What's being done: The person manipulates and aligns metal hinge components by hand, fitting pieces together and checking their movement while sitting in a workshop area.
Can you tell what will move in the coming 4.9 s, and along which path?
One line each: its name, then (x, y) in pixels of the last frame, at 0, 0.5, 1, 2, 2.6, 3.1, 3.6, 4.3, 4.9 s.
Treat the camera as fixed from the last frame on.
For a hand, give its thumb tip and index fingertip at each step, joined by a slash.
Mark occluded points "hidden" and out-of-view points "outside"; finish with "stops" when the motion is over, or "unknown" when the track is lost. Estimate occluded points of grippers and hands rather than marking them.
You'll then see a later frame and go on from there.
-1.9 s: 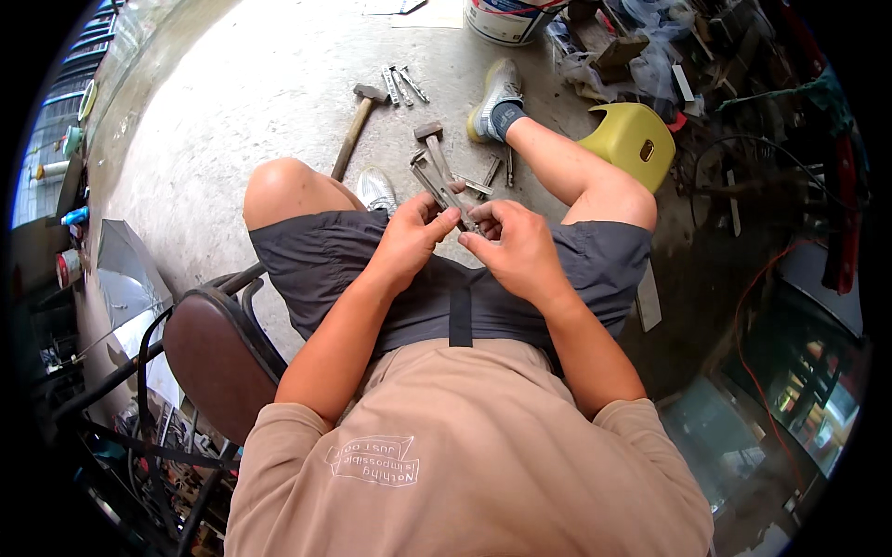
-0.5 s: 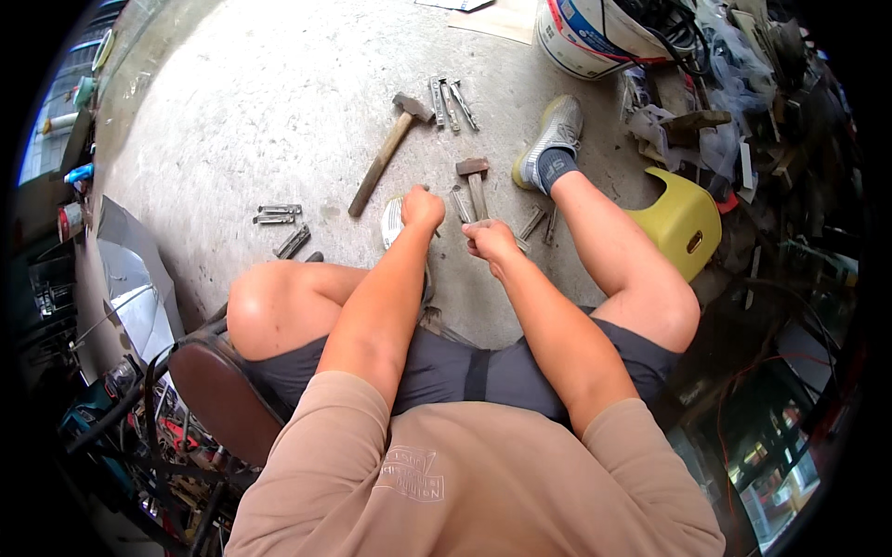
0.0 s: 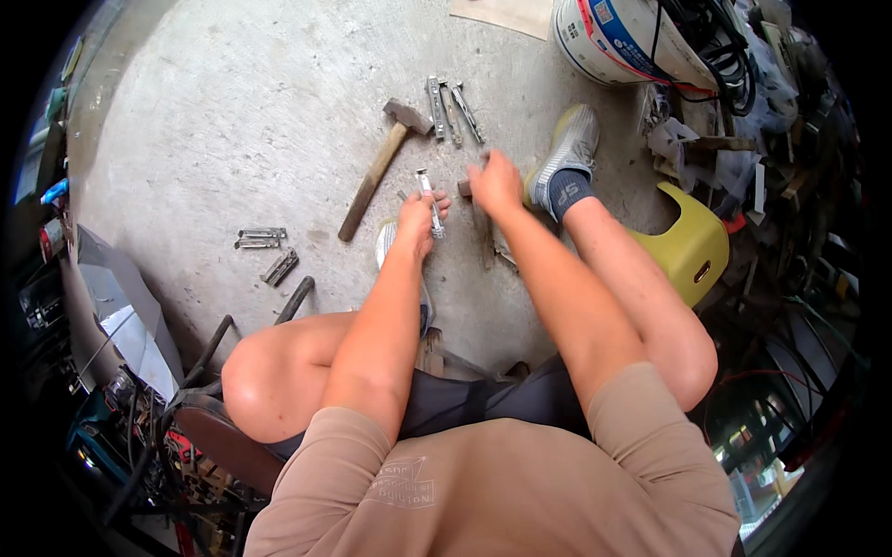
folding metal window hinge: (431, 203) (418, 206) (455, 193) (453, 299) (435, 305) (411, 354) (423, 361) (428, 339) (424, 337)
folding metal window hinge: (467, 113) (470, 110) (470, 142) (493, 291) (499, 276) (486, 330) (491, 353) (473, 350) (468, 345)
left hand: (426, 190)/(435, 188) (420, 182)/(425, 188) (462, 144)/(464, 152) (508, 286)/(508, 285) (490, 309)/(494, 272) (459, 423)/(485, 254) (492, 446)/(475, 228) (502, 386)/(459, 257) (510, 369)/(468, 268)
right hand: (469, 169)/(485, 162) (479, 133)/(493, 127) (487, 178)/(501, 158) (518, 332)/(539, 300) (569, 291)/(580, 257) (562, 333)/(556, 289) (491, 416)/(534, 294) (501, 391)/(508, 346) (504, 381)/(505, 345)

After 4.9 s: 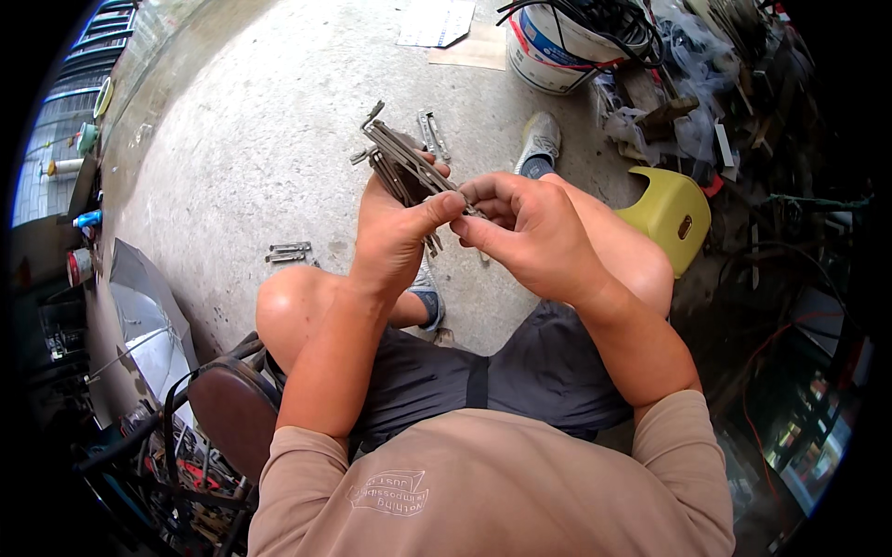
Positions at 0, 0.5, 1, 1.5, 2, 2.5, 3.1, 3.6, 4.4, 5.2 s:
folding metal window hinge: (399, 192) (410, 190) (411, 193) (408, 196) (406, 199) (402, 199) (385, 195) (369, 201) (386, 196) (389, 198)
folding metal window hinge: (417, 163) (427, 158) (433, 158) (440, 154) (445, 158) (441, 163) (432, 171) (410, 183) (422, 171) (418, 180)
left hand: (455, 196)/(427, 158) (447, 173)/(440, 143) (456, 180)/(457, 165) (458, 189)/(463, 182) (459, 201)/(462, 177) (459, 208)/(453, 182) (426, 185)/(427, 149) (420, 192)/(412, 140) (439, 213)/(420, 125) (437, 206)/(423, 150)
right hand: (460, 226)/(460, 208) (471, 209)/(478, 180) (491, 200)/(496, 174) (508, 177)/(514, 157) (523, 150)/(483, 196) (524, 163)/(478, 219) (507, 201)/(462, 219) (461, 273)/(467, 186) (469, 248)/(477, 178) (475, 227)/(480, 199)

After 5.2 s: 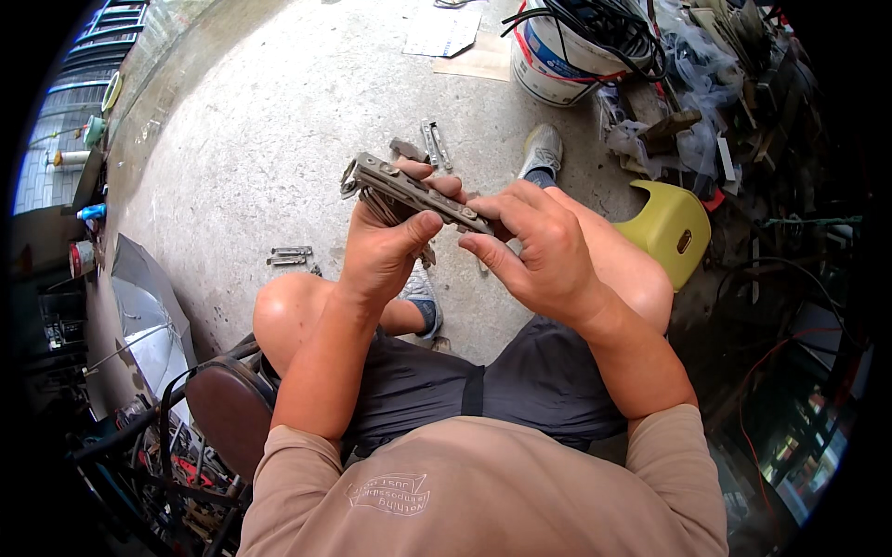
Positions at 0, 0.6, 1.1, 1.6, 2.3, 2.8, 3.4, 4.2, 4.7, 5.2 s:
folding metal window hinge: (387, 209) (403, 207) (415, 207) (418, 216) (415, 199) (387, 194) (422, 188) (439, 194) (426, 190) (473, 207)
folding metal window hinge: (415, 192) (426, 166) (428, 174) (453, 170) (484, 160) (499, 138) (480, 182) (469, 187) (528, 141) (501, 167)
left hand: (433, 219)/(422, 163) (445, 192)/(434, 155) (451, 195)/(445, 163) (459, 216)/(461, 203) (395, 172)/(424, 162) (370, 167)/(386, 159) (439, 194)/(430, 162) (446, 224)/(438, 175) (410, 193)/(424, 180) (441, 175)/(476, 169)
right hand: (470, 240)/(476, 213) (464, 226)/(470, 211) (468, 228)/(487, 217) (510, 206)/(521, 185) (492, 183)/(494, 202) (491, 180)/(491, 194) (451, 228)/(466, 215) (455, 244)/(479, 226) (527, 160)/(527, 185) (527, 181)/(522, 208)

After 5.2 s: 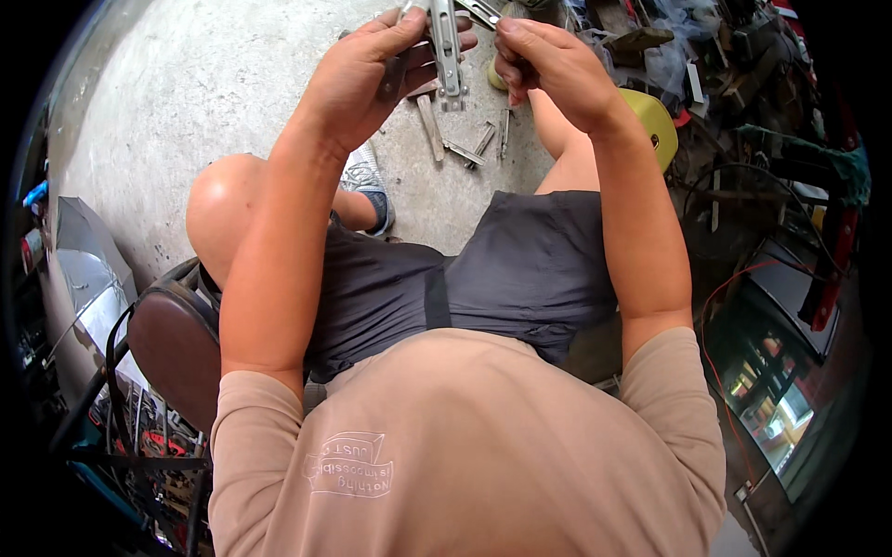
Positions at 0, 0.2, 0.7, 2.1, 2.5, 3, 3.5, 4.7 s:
folding metal window hinge: (443, 49) (428, 45) (378, 20) (305, 17) (311, 17) (312, 25) (319, 21) (422, 79)
folding metal window hinge: (478, 10) (471, 21) (428, 9) hidden outside (350, 7) (358, 3) (413, 66)
folding metal window hinge: (464, 155) (464, 155) (464, 155) (472, 143) (481, 124) (480, 101) (472, 120) (475, 69)
left hand: (412, 10)/(448, 14) (408, 19)/(432, 19) (364, 13)/(373, 8) (297, 15)/(306, 12) (308, 10)/(314, 9) (312, 18)/(317, 17) (317, 19)/(325, 16) (417, 73)/(412, 76)
right hand: (507, 23)/(498, 54) (506, 28)/(486, 53) (498, 109)/(511, 120) (492, 146)/(497, 157) (510, 132)/(506, 142) (517, 106)/(511, 118) (505, 104)/(496, 106) (524, 39)/(497, 31)

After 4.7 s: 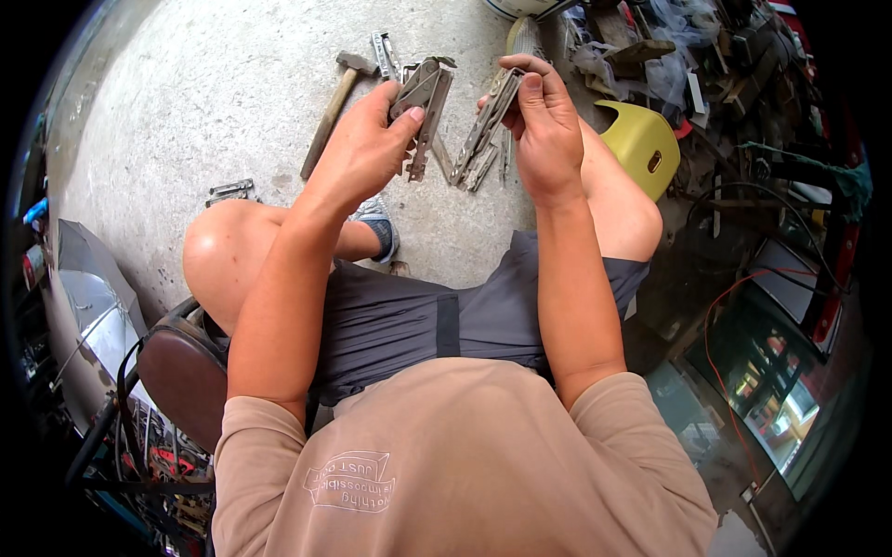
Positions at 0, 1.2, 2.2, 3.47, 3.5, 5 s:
folding metal window hinge: (425, 114) (396, 23) outside (394, 92) (391, 92) (387, 157)
folding metal window hinge: (415, 100) (427, 20) (452, 18) (419, 105) (416, 108) (391, 155)
folding metal window hinge: (486, 125) hidden (500, 230) stops
folding metal window hinge: (482, 168) (482, 168) (466, 126) (471, 113) (471, 120) (443, 122)
left hand: (420, 109)/(415, 110) (346, 50)/(353, 49) (362, 49)/(368, 51) (391, 111)/(383, 98) (386, 111)/(378, 100) (442, 129)/(452, 123)
right hand: (531, 73)/(503, 63) (481, 229)/(491, 228) (458, 147)/(453, 148) (468, 132)/(465, 140) (469, 138)/(466, 146) (449, 163)/(460, 155)

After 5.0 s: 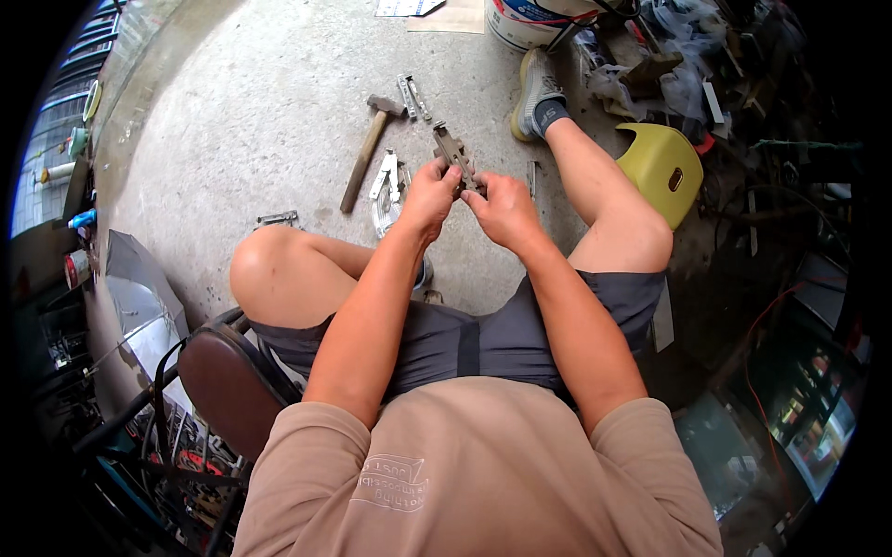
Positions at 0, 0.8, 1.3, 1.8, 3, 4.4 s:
folding metal window hinge: (456, 157) (463, 238) (504, 267) (483, 227) (488, 214) (470, 186)
left hand: (458, 164)/(468, 158) (451, 203)/(456, 201) (460, 236)/(474, 197) (460, 243)/(474, 195) (462, 241)/(478, 215) (445, 214)/(488, 210)
right hand: (465, 195)/(477, 188) (508, 182)/(518, 174) (548, 187)/(551, 169) (555, 182)/(558, 162) (570, 174)/(574, 157) (559, 182)/(558, 165)

